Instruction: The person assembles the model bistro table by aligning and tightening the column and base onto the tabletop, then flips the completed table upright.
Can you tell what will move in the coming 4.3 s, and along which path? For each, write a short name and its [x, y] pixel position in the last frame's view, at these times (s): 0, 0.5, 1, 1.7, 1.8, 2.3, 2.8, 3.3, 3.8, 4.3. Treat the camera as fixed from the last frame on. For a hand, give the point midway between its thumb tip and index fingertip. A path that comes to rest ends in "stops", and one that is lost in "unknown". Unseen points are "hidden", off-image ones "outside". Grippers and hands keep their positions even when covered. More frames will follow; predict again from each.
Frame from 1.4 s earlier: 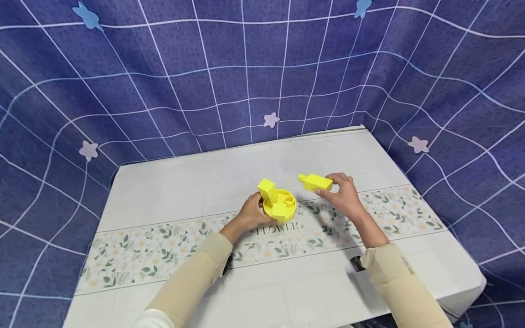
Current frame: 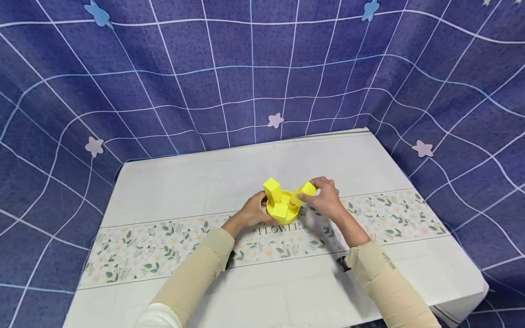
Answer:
yellow block-shaped table leg with threaded tip: [304, 193] [301, 192] [299, 193] [296, 194] [297, 194] [298, 196] [296, 197] [292, 199] [290, 195] [290, 194]
right hand: [298, 192] [294, 192] [291, 191] [292, 189] [292, 190] [292, 191] [290, 195] [283, 190] [282, 192] [276, 186]

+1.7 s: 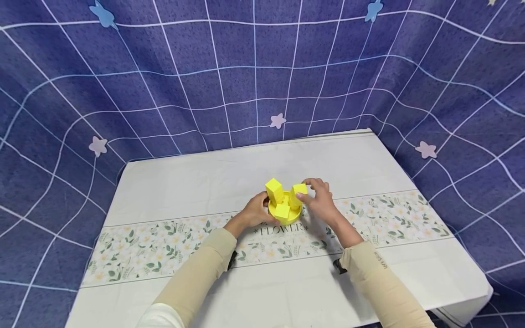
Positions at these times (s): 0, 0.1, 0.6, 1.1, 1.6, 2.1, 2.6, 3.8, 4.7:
right hand: [294, 189] [294, 190] [294, 191] [292, 196] [285, 191] [284, 192] [278, 186] [290, 185] [294, 190]

